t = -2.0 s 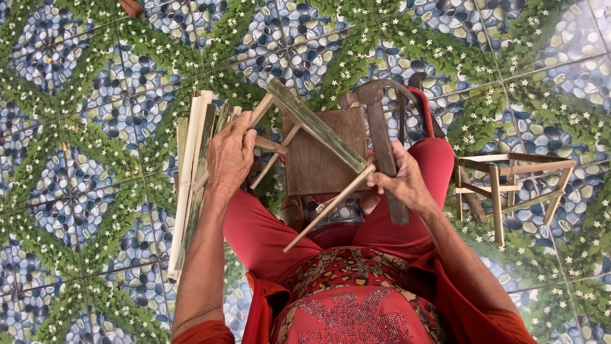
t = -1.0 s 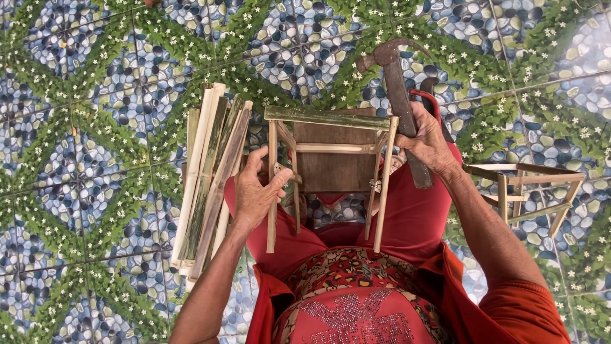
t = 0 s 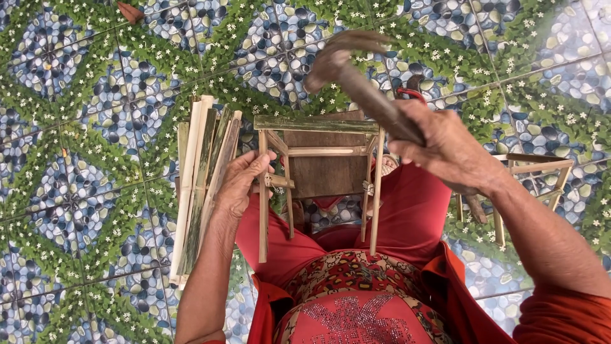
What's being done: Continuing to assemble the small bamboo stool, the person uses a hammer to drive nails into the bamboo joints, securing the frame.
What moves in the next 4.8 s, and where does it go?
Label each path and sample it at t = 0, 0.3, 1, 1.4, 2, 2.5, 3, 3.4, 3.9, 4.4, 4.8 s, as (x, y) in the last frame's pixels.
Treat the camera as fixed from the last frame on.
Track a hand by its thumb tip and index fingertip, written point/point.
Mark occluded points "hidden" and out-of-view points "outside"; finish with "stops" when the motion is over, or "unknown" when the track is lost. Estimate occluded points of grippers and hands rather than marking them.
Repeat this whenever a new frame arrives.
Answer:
small bamboo stool frame: (320, 163) (319, 165) (315, 167) (314, 167) (318, 166) (327, 166) (335, 170) stops
claw hammer: (374, 100) (299, 132) (286, 132) (286, 133) (306, 139) (419, 128) (446, 165) (436, 151) (439, 167) (433, 168) (450, 165)
left hand: (267, 155)/(272, 155) (272, 158)/(274, 156) (275, 161)/(277, 161) (277, 163)/(279, 164) (277, 161)/(276, 160) (279, 155)/(257, 122) (306, 142)/(307, 117) stops
right hand: (397, 148)/(388, 119) (340, 160)/(317, 128) (326, 155)/(305, 125) (321, 158)/(305, 128) (340, 160)/(328, 141) (427, 170)/(423, 134) (431, 193)/(440, 189) (419, 169)/(419, 161) (434, 195)/(445, 174) (430, 193)/(436, 175) (437, 184)/(447, 174)

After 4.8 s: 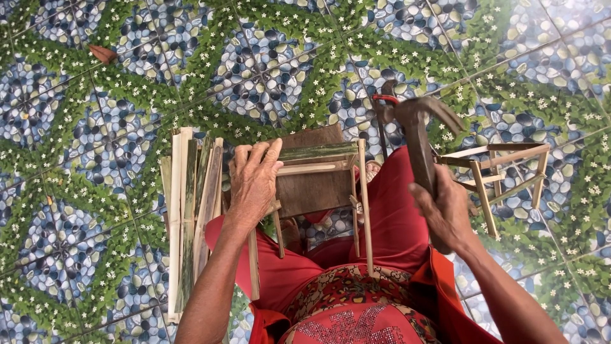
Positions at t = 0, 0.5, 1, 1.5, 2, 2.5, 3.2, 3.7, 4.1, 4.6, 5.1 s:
small bamboo stool frame: (309, 186) (309, 185) (310, 185) (302, 189) (301, 189) (256, 177) (273, 176) (274, 178) (275, 175) stops
claw hammer: (423, 167) (410, 173) (403, 172) (387, 159) (377, 159) (339, 161) (391, 155) (402, 189) (394, 177) (391, 177) (388, 171)
left hand: (282, 163)/(280, 142) (280, 163)/(280, 143) (281, 163)/(281, 139) (254, 196)/(236, 177) (242, 193)/(240, 169) (260, 169)/(238, 131) (339, 180)/(324, 140) stops
right hand: (413, 188)/(421, 177) (416, 201)/(420, 183) (400, 192)/(404, 182) (372, 172)/(375, 162) (366, 170)/(370, 164) (327, 163)/(329, 157) (375, 167)/(381, 155) (403, 211)/(405, 188) (395, 200)/(397, 175) (395, 199)/(394, 175) (395, 192)/(394, 173)

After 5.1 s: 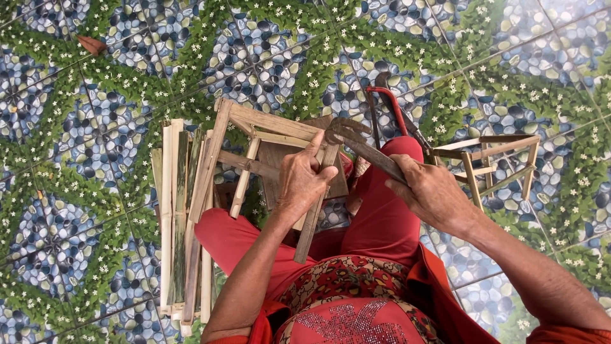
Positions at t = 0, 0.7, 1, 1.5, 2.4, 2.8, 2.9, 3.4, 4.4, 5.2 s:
small bamboo stool frame: (268, 165) (269, 165) (267, 163) (266, 162) (261, 167) (246, 171) (237, 165) (250, 155) (288, 160) (282, 158)
claw hammer: (384, 163) (395, 162) (396, 163) (397, 170) (368, 134) (329, 119) (318, 117) (384, 115) (380, 124) (377, 119)
left hand: (332, 174)/(323, 134) (333, 172)/(324, 134) (333, 171)/(324, 135) (332, 169)/(322, 131) (327, 157)/(322, 129) (287, 151)/(278, 121) (262, 147)/(251, 113) (254, 122)/(245, 102) (213, 121)/(218, 123) (215, 141)/(208, 131)
right hand: (391, 185)/(391, 166) (396, 184)/(396, 162) (398, 187)/(399, 166) (396, 193)/(399, 174) (344, 151)/(358, 154) (312, 144)/(309, 120) (302, 140)/(297, 116) (363, 126)/(368, 112) (363, 123)/(361, 114) (356, 125)/(360, 116)

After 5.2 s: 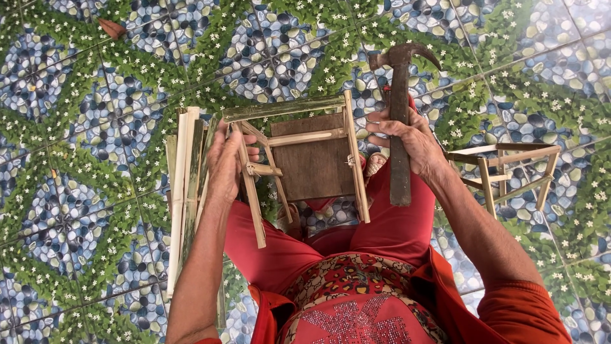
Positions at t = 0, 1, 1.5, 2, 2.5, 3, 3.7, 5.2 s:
small bamboo stool frame: (299, 153) (301, 157) (305, 154) (309, 153) (311, 153) (311, 152) (310, 153) (325, 138)
claw hammer: (399, 119) (391, 190) (394, 189) (400, 179) (399, 180) (400, 182) (400, 180) (422, 141)
left hand: (234, 132)/(227, 122) (283, 182)/(275, 175) (285, 181)/(280, 181) (287, 184)/(278, 176) (285, 181)/(272, 170) (287, 184)/(275, 171) (284, 189)/(279, 177) (289, 180)/(282, 170)
right hand: (378, 124)/(381, 116) (367, 189)/(367, 180) (373, 191)/(372, 179) (382, 184)/(382, 170) (382, 184)/(381, 173) (380, 184)/(379, 173) (377, 190)/(381, 173) (398, 152)/(403, 139)

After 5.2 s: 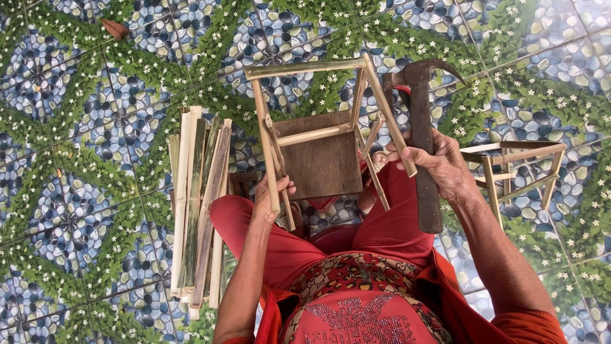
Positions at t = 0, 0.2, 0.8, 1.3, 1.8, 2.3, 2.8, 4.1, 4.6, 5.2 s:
small bamboo stool frame: (325, 136) (338, 129) (334, 119) (322, 140) (322, 145) (323, 143) (326, 143) (329, 140) (325, 140) (325, 133)
claw hammer: (422, 139) (441, 128) (408, 152) (380, 175) (378, 180) (377, 177) (384, 170) (376, 168) stops
left hand: (290, 178)/(282, 169) (293, 176)/(284, 163) (281, 158)/(251, 136) (277, 168)/(248, 144) (272, 168)/(250, 141) (276, 170)/(252, 140) (284, 164)/(265, 144) (281, 136)/(278, 126) (281, 134)/(277, 126) (271, 121)/(276, 122)
right hand: (398, 150)/(402, 136) (420, 140)/(420, 126) (394, 146)/(396, 133) (357, 175)/(367, 167) (368, 188)/(373, 184) (363, 177)/(370, 171) (358, 161)/(370, 155) (359, 178)/(368, 167) (360, 180)/(369, 167) (353, 176)/(362, 164)

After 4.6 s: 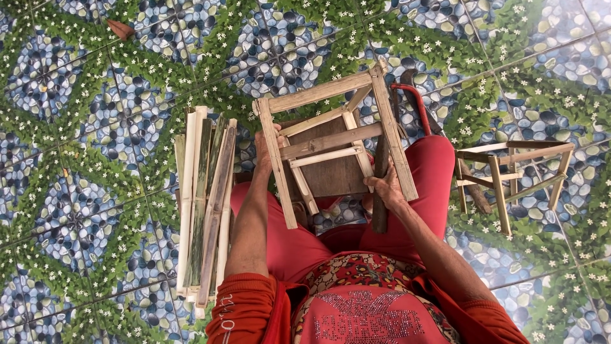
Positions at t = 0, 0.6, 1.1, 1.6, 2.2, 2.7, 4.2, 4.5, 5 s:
claw hammer: (381, 170) (381, 169) (380, 168) (386, 171) (404, 208) (376, 227) (383, 213) (391, 196) (392, 195)
left hand: (285, 137)/(282, 128) (275, 123)/(281, 124) (285, 138)/(282, 128) (288, 138)/(283, 128) (279, 167)/(272, 158) (312, 198)/(293, 180) (327, 174)/(322, 154) (345, 165)/(343, 149) (354, 160)/(352, 150)
right hand: (365, 183)/(375, 170) (358, 180)/(368, 167) (358, 178)/(368, 167) (364, 175)/(370, 166) (384, 202)/(387, 199) (357, 232)/(361, 230) (379, 224)/(382, 208) (385, 210)/(393, 196) (385, 205)/(397, 191)

